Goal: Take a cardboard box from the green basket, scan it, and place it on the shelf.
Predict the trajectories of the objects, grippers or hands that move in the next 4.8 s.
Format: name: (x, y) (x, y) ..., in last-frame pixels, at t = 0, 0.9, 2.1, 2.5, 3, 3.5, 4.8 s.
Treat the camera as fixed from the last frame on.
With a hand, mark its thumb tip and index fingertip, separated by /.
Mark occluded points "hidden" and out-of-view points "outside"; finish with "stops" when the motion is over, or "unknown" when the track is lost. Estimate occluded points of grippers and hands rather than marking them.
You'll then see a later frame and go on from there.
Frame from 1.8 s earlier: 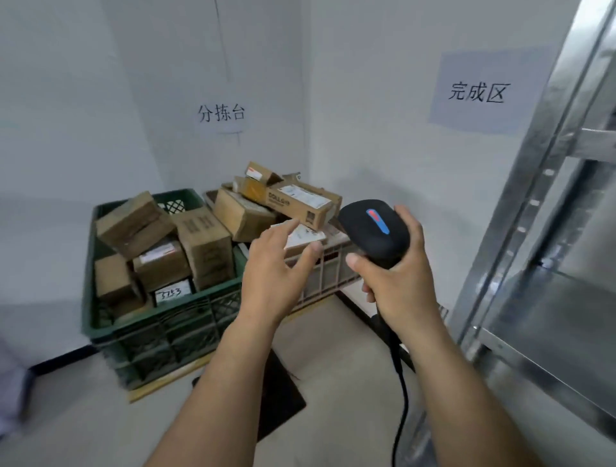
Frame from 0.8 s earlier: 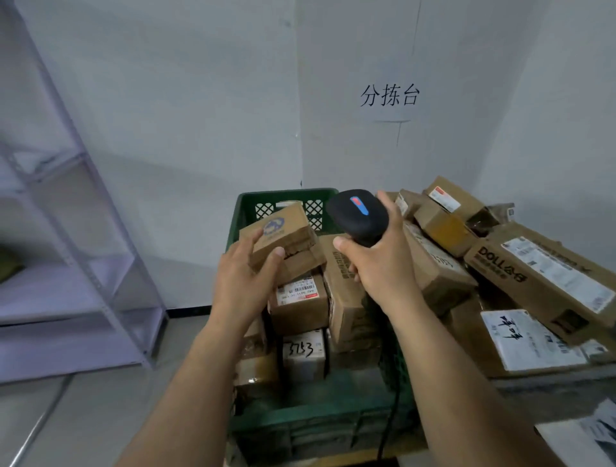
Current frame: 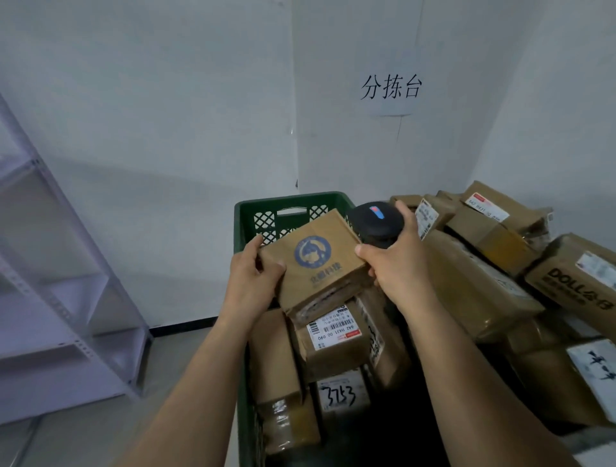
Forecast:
black handheld barcode scanner: (375, 223) (397, 256) (369, 266) (374, 264) (387, 277) (452, 296) outside
cardboard box with blue round logo, marked 7786: (316, 265) (321, 295) (306, 288) (309, 291) (308, 287) (341, 278) (364, 322)
left hand: (280, 260)/(258, 232) (283, 297)/(272, 274) (281, 296)/(257, 274) (276, 284)/(264, 278) (308, 329)/(269, 274) (348, 355)/(299, 265) (336, 337)/(354, 275)
right hand: (354, 248)/(392, 200) (379, 289)/(414, 225) (351, 282)/(371, 251) (356, 279)/(379, 247) (366, 299)/(388, 258) (421, 328)/(466, 257) outside

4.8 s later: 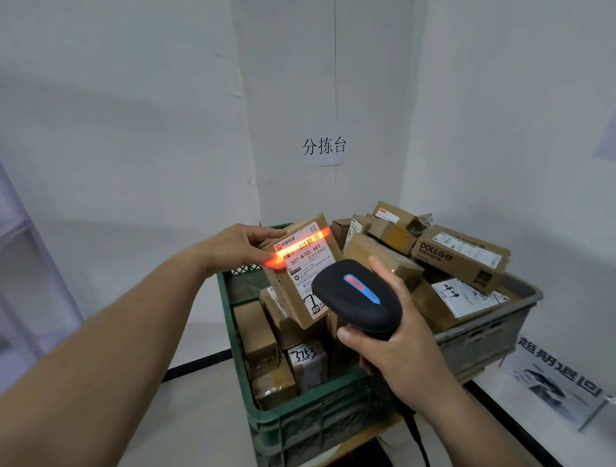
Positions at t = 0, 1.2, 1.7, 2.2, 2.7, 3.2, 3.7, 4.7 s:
black handheld barcode scanner: (358, 298) (608, 370) hidden hidden hidden hidden hidden hidden
cardboard box with blue round logo, marked 7786: (306, 270) (439, 328) outside hidden hidden hidden hidden hidden
left hand: (287, 263)/(294, 237) (394, 294)/(401, 294) outside unknown
right hand: (337, 335)/(367, 257) (555, 414)/outside unknown

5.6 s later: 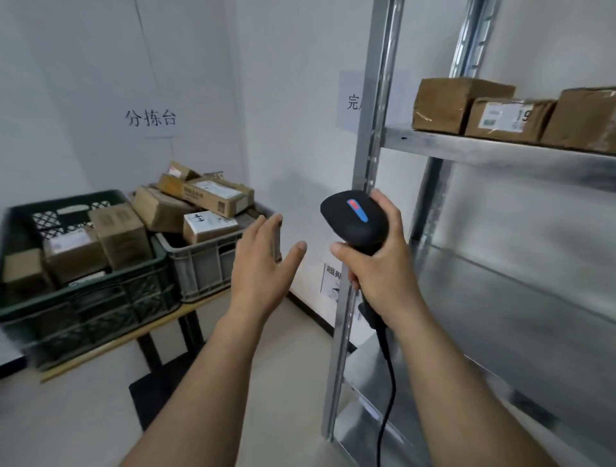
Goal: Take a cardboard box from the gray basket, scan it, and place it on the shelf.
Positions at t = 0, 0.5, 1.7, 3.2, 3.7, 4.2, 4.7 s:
black handheld barcode scanner: (355, 221) (181, 206) (201, 167) (218, 173) (129, 192) (114, 196) (154, 185)
flat cardboard box printed DOLL: (218, 195) (218, 195) (218, 195) (195, 197) (124, 196) (116, 196) (127, 199)
left hand: (301, 240)/(274, 209) (139, 230)/(115, 206) (158, 186)/(144, 173) (187, 201)/(157, 172) (109, 216)/(68, 184) (105, 215)/(63, 182) (106, 207)/(82, 184)
right hand: (334, 246)/(366, 191) (162, 228)/(188, 179) (188, 179)/(206, 153) (210, 184)/(222, 158) (117, 211)/(131, 168) (100, 222)/(114, 171) (139, 209)/(159, 158)

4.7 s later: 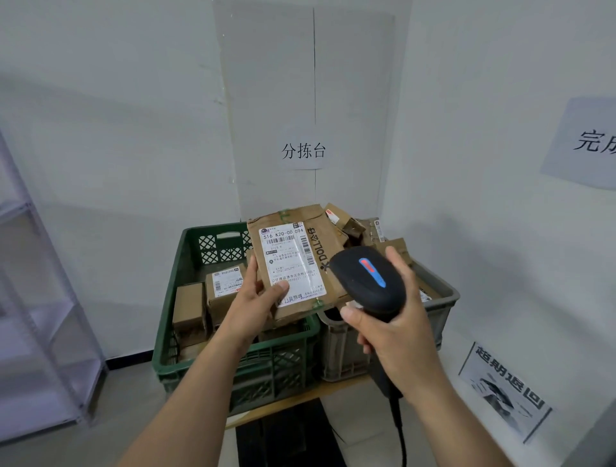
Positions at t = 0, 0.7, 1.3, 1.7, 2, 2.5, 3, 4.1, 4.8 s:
black handheld barcode scanner: (368, 282) (439, 267) (582, 369) hidden hidden hidden hidden hidden hidden
flat cardboard box printed DOLL: (298, 262) (354, 269) (423, 334) outside hidden hidden hidden hidden hidden
left hand: (287, 282)/(265, 247) (363, 317)/(318, 258) (402, 412)/(361, 294) outside/(512, 404) unknown
right hand: (340, 312)/(383, 244) (402, 295)/(460, 234) (504, 397)/outside unknown

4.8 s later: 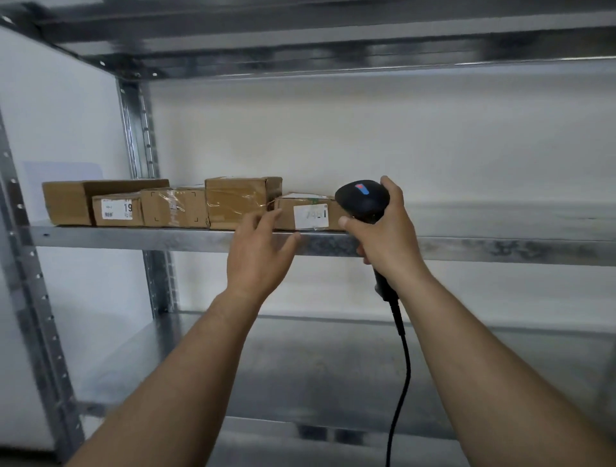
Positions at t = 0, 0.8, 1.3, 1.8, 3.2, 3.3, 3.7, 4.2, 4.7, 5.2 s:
black handheld barcode scanner: (363, 200) (208, 359) outside outside outside outside outside outside outside outside
left hand: (295, 228)/(277, 203) (123, 409)/(85, 378) outside outside outside outside outside outside outside outside
right hand: (340, 218)/(377, 174) (175, 399)/(222, 316) outside outside outside outside outside outside outside outside

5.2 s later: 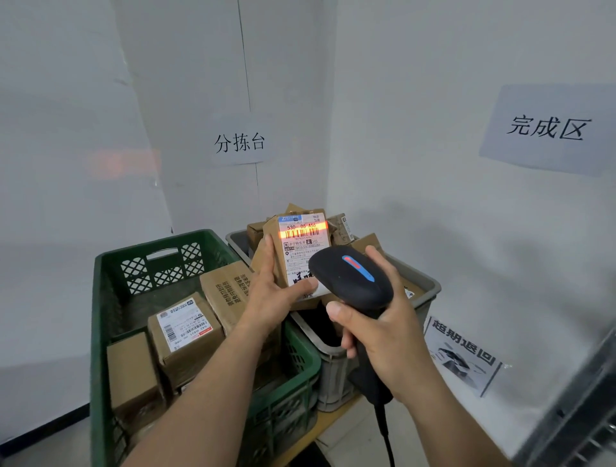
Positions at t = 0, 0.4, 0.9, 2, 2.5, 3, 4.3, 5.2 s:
black handheld barcode scanner: (351, 279) (367, 274) (440, 274) hidden hidden hidden hidden hidden
small cardboard box with handwritten characters on white label: (300, 255) (306, 252) (379, 261) hidden hidden hidden hidden hidden
left hand: (320, 283)/(273, 229) (321, 276)/(275, 228) (381, 263)/(361, 227) unknown
right hand: (327, 308)/(364, 242) (341, 303)/(380, 237) (401, 303)/(471, 234) unknown

